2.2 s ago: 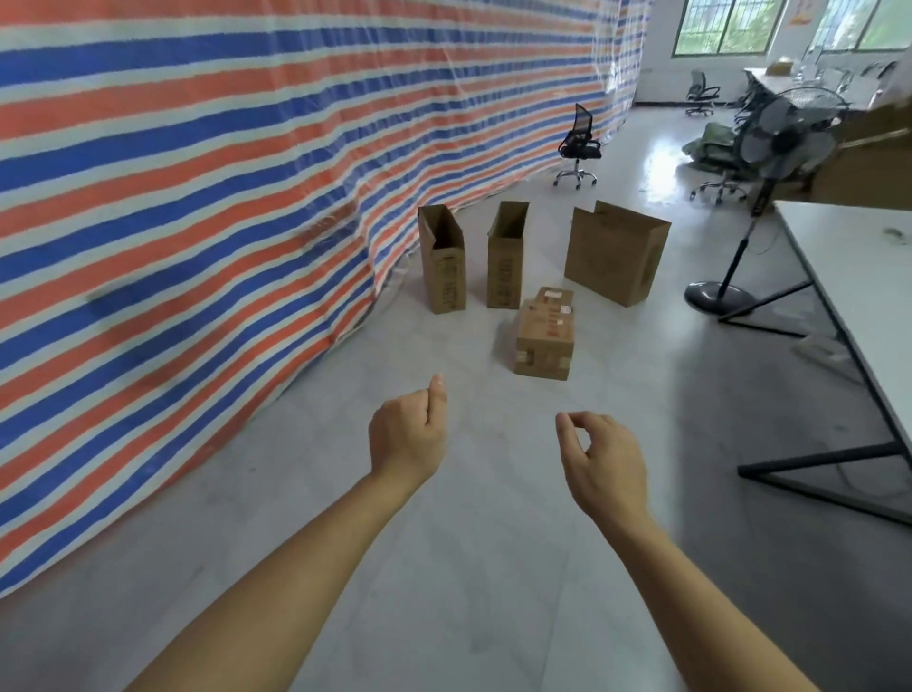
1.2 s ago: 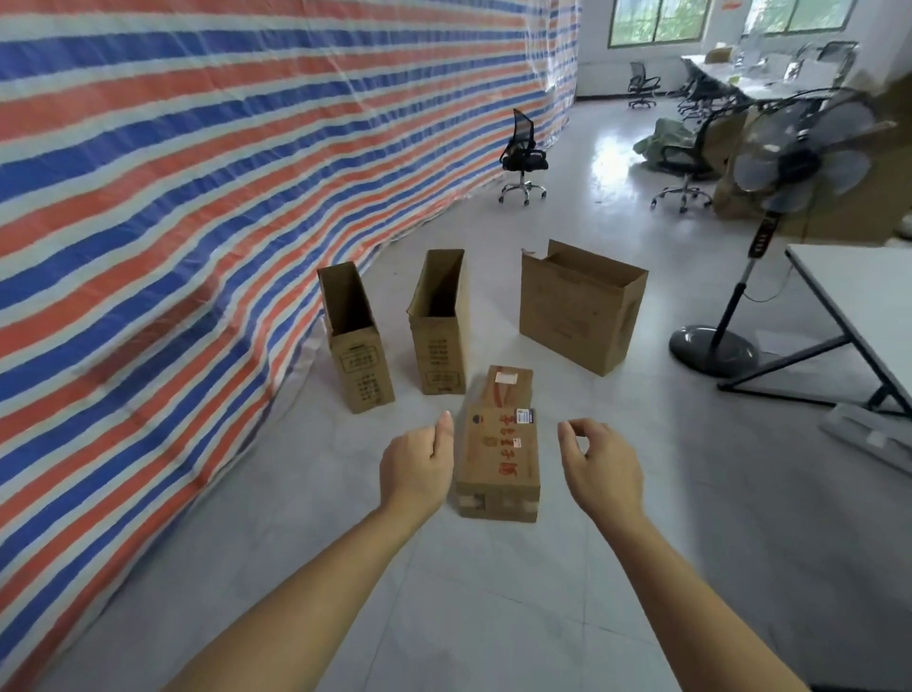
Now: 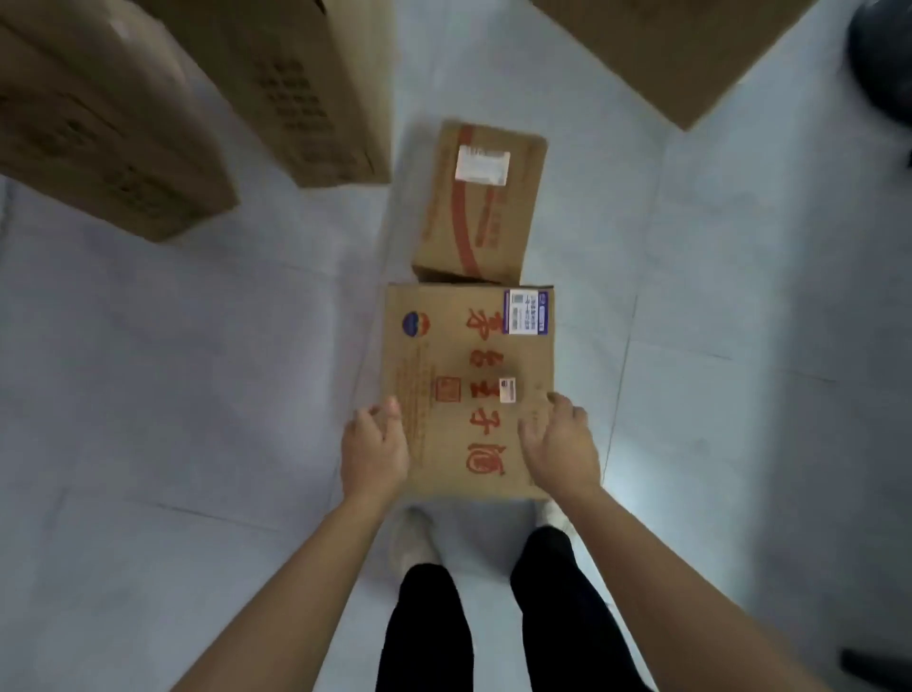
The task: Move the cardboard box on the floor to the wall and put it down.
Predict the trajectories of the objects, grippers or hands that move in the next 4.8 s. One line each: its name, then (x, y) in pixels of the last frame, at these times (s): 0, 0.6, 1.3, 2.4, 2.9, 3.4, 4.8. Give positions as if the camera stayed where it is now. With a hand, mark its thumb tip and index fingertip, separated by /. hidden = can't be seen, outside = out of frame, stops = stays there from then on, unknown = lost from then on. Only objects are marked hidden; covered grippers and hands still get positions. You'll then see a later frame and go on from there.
cardboard box with red Chinese characters: (469, 391) (444, 379) hidden hidden hidden hidden hidden
left hand: (388, 398)/(386, 416) (370, 404)/(358, 420) unknown
right hand: (526, 422)/(551, 399) (477, 399)/(531, 401) unknown

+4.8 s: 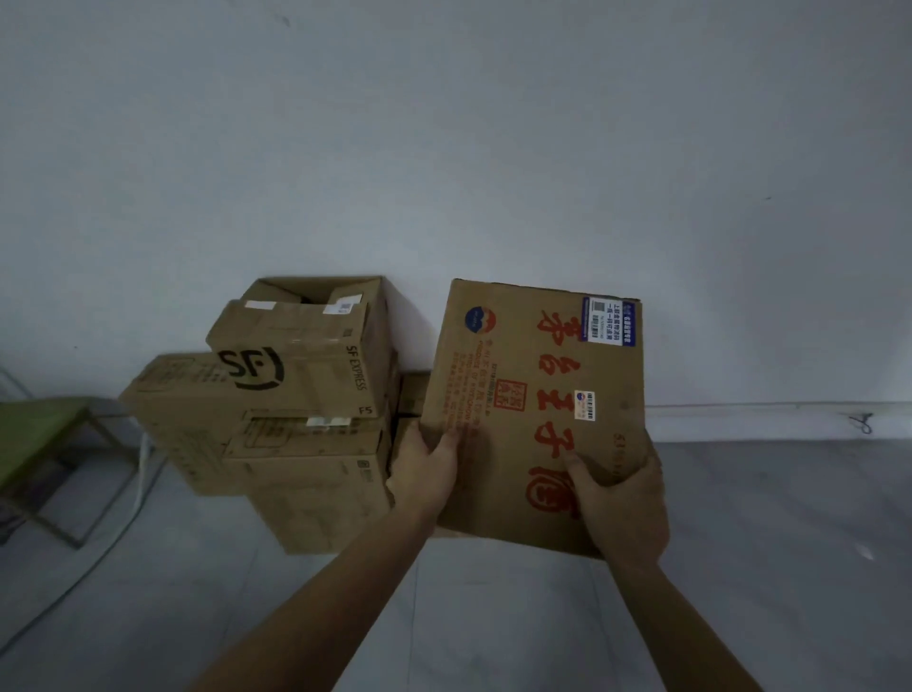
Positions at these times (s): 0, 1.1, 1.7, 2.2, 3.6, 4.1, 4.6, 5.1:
cardboard box with red Chinese characters: (534, 414) (429, 320) (423, 286) (423, 286) hidden hidden hidden hidden
left hand: (456, 412)/(439, 413) (406, 359)/(388, 356) (415, 285)/(415, 298) (525, 221)/(503, 242) unknown
right hand: (566, 452)/(631, 452) (451, 353)/(484, 345) (465, 304)/(467, 311) (576, 262)/(574, 279) unknown

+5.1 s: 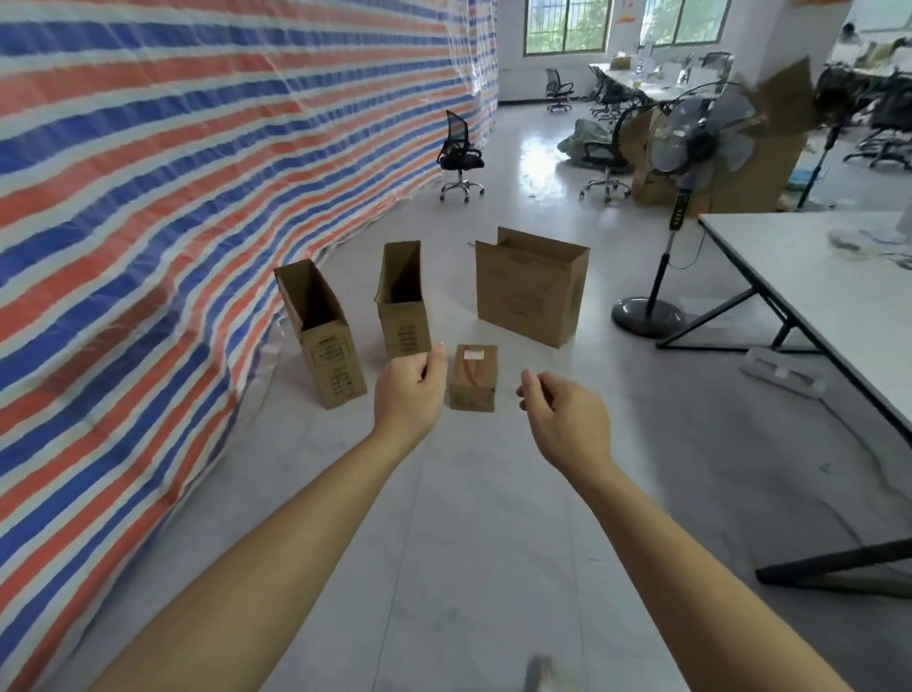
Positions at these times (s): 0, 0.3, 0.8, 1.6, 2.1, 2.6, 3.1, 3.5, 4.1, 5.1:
small cardboard box with red stripe: (473, 377) (473, 377) (473, 377) (473, 377) (477, 376) (477, 386) (476, 250) (405, 132) (276, 182) hidden
left hand: (442, 344)/(437, 393) (462, 242)/(465, 272) (440, 180)/(442, 201) (461, 218)/(463, 230) (464, 336)/(458, 342) (460, 353)/(459, 354) (461, 226)/(457, 226) (393, 116)/(388, 119) (363, 135)/(347, 154) unknown
right hand: (530, 373)/(526, 406) (525, 256)/(521, 284) (478, 196)/(479, 215) (486, 223)/(488, 234) (482, 340)/(492, 341) (478, 357)/(494, 358) (479, 226)/(494, 225) (424, 120)/(436, 120) (358, 139)/(339, 131) outside

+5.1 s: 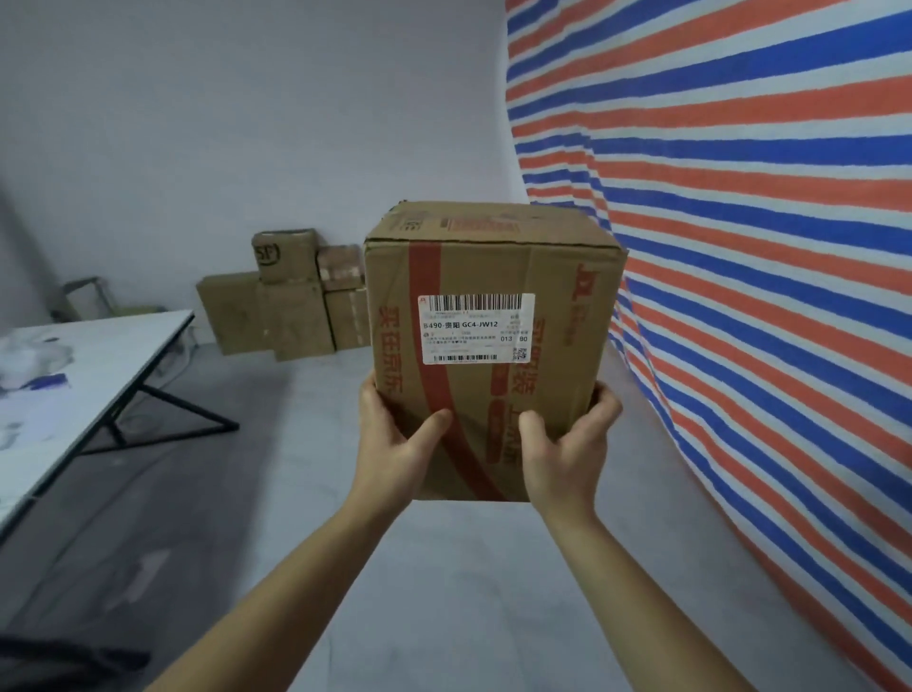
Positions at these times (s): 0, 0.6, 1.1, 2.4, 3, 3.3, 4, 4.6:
small cardboard box with red stripe: (489, 352) (332, 261) (352, 253) (346, 211) (360, 206) (374, 223) (371, 257) (370, 246)
left hand: (449, 408)/(399, 361) (309, 289)/(285, 263) (342, 259)/(326, 251) (337, 214)/(334, 213) (355, 215)/(352, 216) (367, 230)/(365, 231) (353, 250)/(350, 249) (352, 237)/(352, 237)
right hand: (525, 406)/(580, 376) (351, 289)/(377, 271) (363, 258)/(385, 252) (352, 214)/(363, 212) (365, 208)/(376, 210) (380, 225)/(388, 226) (380, 260)/(388, 261) (372, 250)/(373, 254)

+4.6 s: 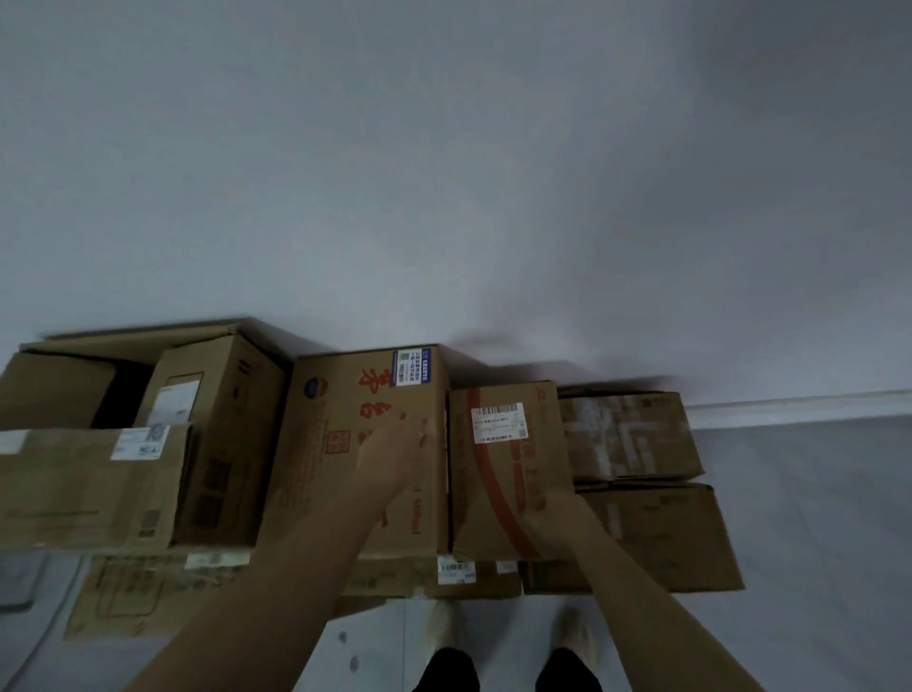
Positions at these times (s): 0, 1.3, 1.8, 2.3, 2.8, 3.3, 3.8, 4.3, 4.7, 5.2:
small cardboard box with red stripe: (510, 468) (493, 358) stops

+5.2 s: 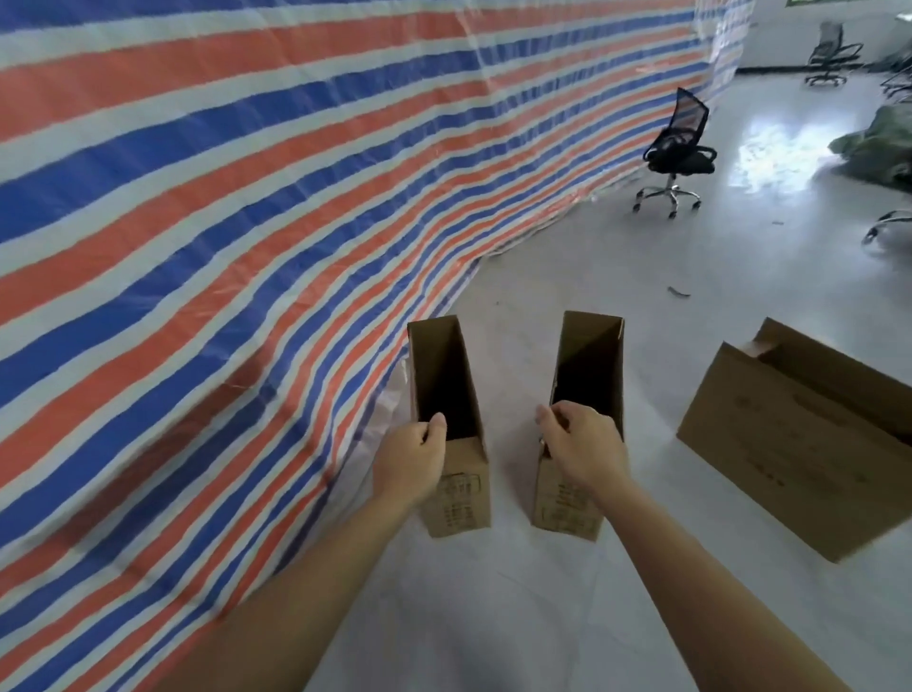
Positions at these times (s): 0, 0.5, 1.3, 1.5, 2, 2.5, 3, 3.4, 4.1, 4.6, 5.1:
tall narrow open cardboard box: (449, 425) (449, 425) (444, 414) (445, 412) (415, 418) (312, 556) outside hidden hidden hidden hidden
left hand: (438, 415)/(439, 449) (391, 326)/(389, 336) (421, 429)/(412, 422) (414, 422)/(411, 422) (399, 421)/(393, 426) (308, 637)/(316, 629) unknown
right hand: (540, 406)/(543, 436) (458, 319)/(461, 331) (468, 415)/(474, 414) (473, 414)/(475, 413) (470, 391)/(468, 397) (396, 502)/(391, 509) outside unknown

